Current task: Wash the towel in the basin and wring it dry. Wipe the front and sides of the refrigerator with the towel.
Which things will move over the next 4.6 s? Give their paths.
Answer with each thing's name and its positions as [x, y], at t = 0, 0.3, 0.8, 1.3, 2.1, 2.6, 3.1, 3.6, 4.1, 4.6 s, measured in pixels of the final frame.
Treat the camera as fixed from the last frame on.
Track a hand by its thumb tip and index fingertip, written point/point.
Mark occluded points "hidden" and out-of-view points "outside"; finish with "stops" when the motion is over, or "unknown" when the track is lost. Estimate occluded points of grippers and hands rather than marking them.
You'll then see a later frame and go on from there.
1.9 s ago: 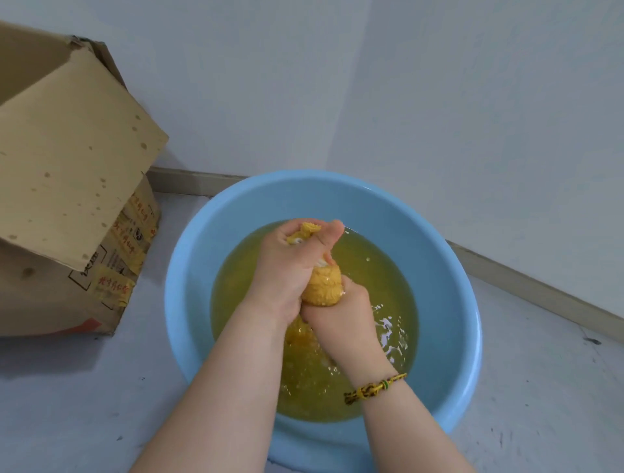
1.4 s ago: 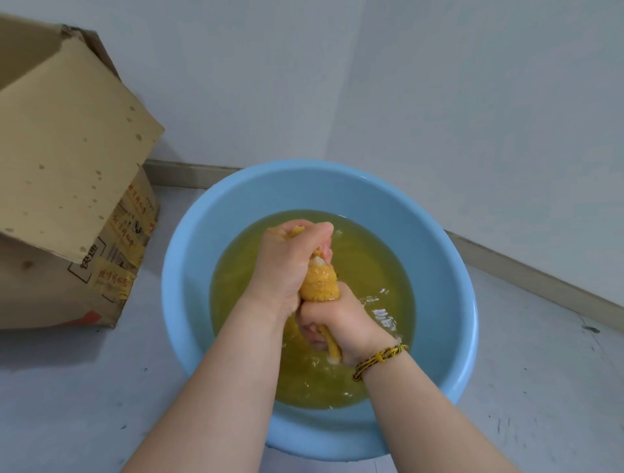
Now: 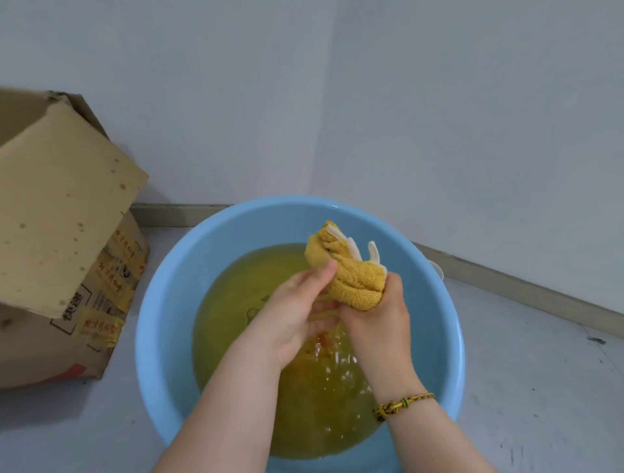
left hand: [337, 261]/[347, 267] [329, 259]/[345, 253] unknown
right hand: [342, 292]/[359, 282] [373, 246]/[353, 263] unknown

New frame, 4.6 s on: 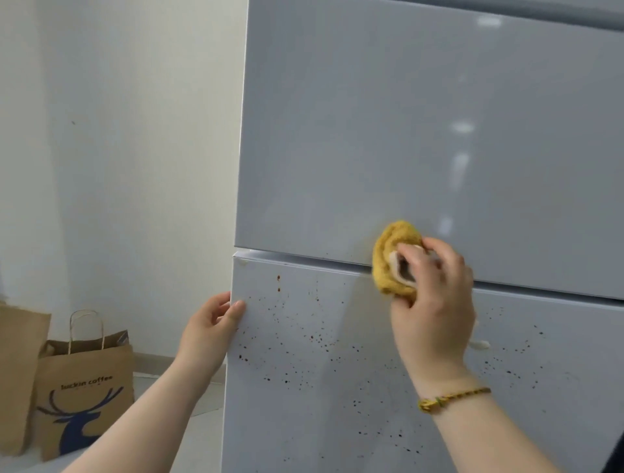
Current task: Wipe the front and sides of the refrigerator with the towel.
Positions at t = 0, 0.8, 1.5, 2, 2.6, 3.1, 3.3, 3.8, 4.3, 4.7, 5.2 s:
yellow towel with white trim: [400, 260] [318, 270] [467, 291] [526, 300] [482, 291] [387, 288] [300, 298] [297, 297] [264, 377] [368, 332] [427, 311]
left hand: [240, 299]/[246, 293] [246, 293]/[228, 263] [342, 308]/[318, 265] [350, 310]/[320, 268] [269, 284]/[245, 258] [235, 281]/[250, 273] [234, 280]/[246, 278] [238, 278]/[248, 277] [230, 279]/[240, 271] [265, 314]/[269, 282] [297, 329]/[271, 284]
right hand: [407, 274]/[400, 244] [304, 271]/[292, 230] [478, 301]/[459, 259] [509, 321]/[524, 272] [485, 313]/[477, 257] [363, 296]/[378, 248] [277, 302]/[267, 265] [286, 288]/[267, 270] [249, 394]/[218, 380] [364, 348]/[358, 302] [436, 323]/[424, 284]

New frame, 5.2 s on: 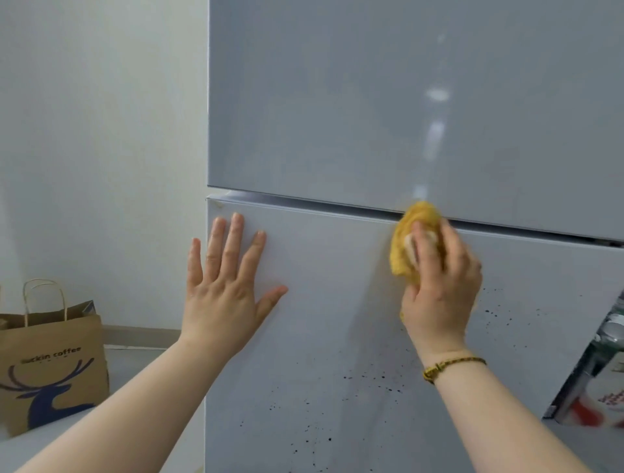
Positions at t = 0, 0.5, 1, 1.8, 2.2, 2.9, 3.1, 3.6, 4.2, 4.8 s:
yellow towel with white trim: [419, 249] [425, 299] [456, 279] [602, 297] [582, 313] [556, 311] [519, 313] [509, 305] [450, 303] [375, 237]
left hand: [284, 272]/[253, 228] [327, 288]/[315, 240] [387, 308]/[370, 243] [398, 317]/[353, 262] [399, 316]/[356, 262] [397, 317]/[357, 261] [395, 314]/[362, 257] [323, 338]/[295, 291] [243, 361]/[209, 319] [210, 366]/[220, 333]
right hand: [427, 260]/[417, 221] [428, 290]/[391, 275] [450, 293]/[462, 251] [596, 297]/outside [573, 315]/[622, 295] [567, 328]/[573, 287] [517, 319]/[537, 288] [507, 314]/[517, 285] [452, 301]/[437, 277] [368, 243]/[360, 212]

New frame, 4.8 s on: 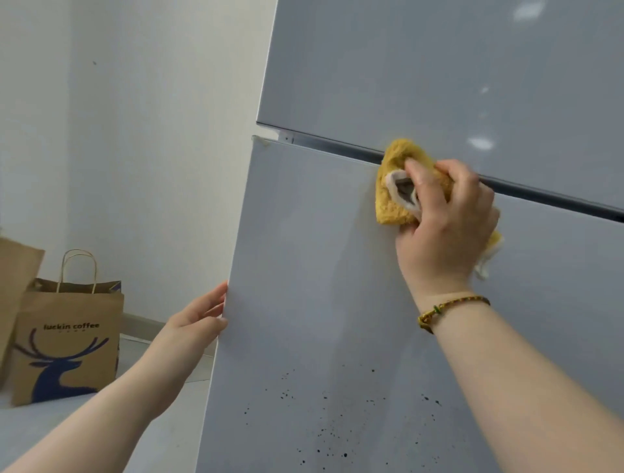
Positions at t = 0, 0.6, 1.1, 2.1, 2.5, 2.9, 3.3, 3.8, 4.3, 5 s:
yellow towel with white trim: [421, 191] [314, 313] [255, 413] [380, 406] [425, 407] [441, 466] [526, 400] outside outside outside
left hand: [223, 322]/[240, 284] [222, 306]/[233, 275] [214, 352]/[225, 293] [283, 416]/[294, 366] [307, 420]/[291, 366] [322, 422]/[301, 365] [351, 448]/[344, 393] outside/[358, 416] outside/[373, 417] outside/[407, 437]
right hand: [411, 200]/[406, 160] [292, 309]/[281, 291] [241, 415]/[218, 401] [357, 408]/[348, 387] [404, 404]/[385, 395] [417, 458]/[405, 445] [545, 420]/[530, 381] outside/[465, 453] outside outside

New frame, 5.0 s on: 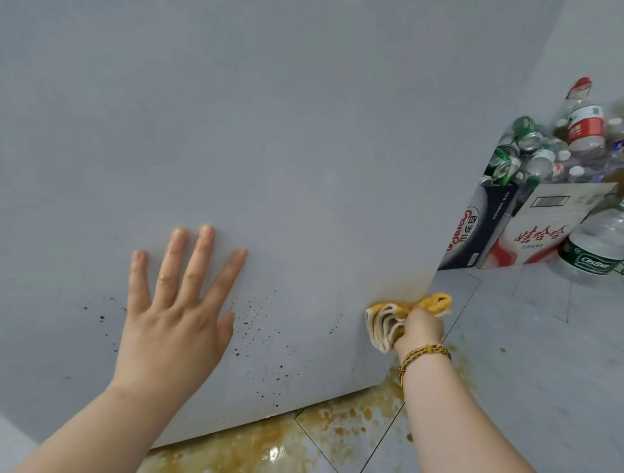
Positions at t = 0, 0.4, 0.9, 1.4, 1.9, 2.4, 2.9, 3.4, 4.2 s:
yellow towel with white trim: [405, 314] [399, 266] [394, 308] [329, 362] [255, 308] [255, 181] [165, 193] [103, 333] [84, 381]
left hand: [233, 309]/[234, 246] [213, 333]/[216, 268] [185, 357]/[195, 292] [172, 356]/[177, 294] [84, 352]/[51, 278] [7, 383]/outside outside outside outside
right hand: [423, 308]/[411, 302] [390, 274]/[421, 252] [389, 312]/[407, 294] [330, 366]/[303, 353] [264, 312]/[248, 287] [273, 208]/[269, 155] [196, 215]/[157, 157] [105, 325]/[59, 311] [58, 405]/[23, 389]

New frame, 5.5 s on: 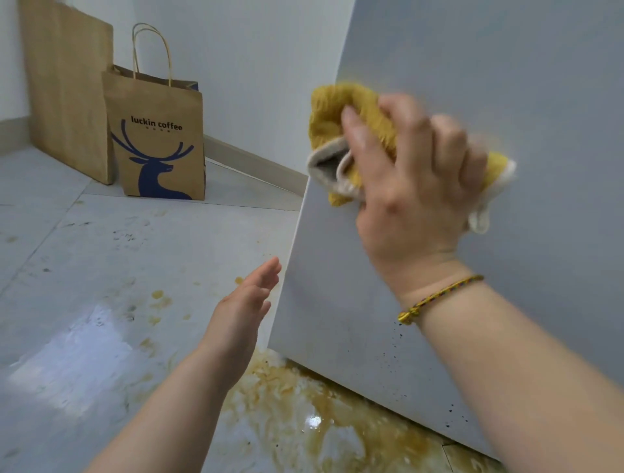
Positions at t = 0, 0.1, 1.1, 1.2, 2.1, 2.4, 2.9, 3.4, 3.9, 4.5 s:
yellow towel with white trim: [390, 151] [373, 215] [424, 380] [430, 389] outside [539, 413] [599, 375] outside [445, 435] [470, 411]
left hand: [261, 291]/[281, 252] [248, 282]/[274, 250] [339, 322]/[328, 256] [344, 324]/[333, 262] [372, 387]/[406, 311] [366, 373]/[388, 306] [396, 388]/[418, 326] [401, 398]/[417, 336] [404, 396]/[415, 334] [398, 392]/[415, 331]
right hand: [372, 136]/[354, 110] [351, 209]/[334, 183] [404, 382]/[388, 373] [417, 381]/[397, 375] [608, 354]/outside [526, 405]/[513, 396] [615, 381]/outside outside [454, 437]/[455, 434] [452, 409]/[472, 419]

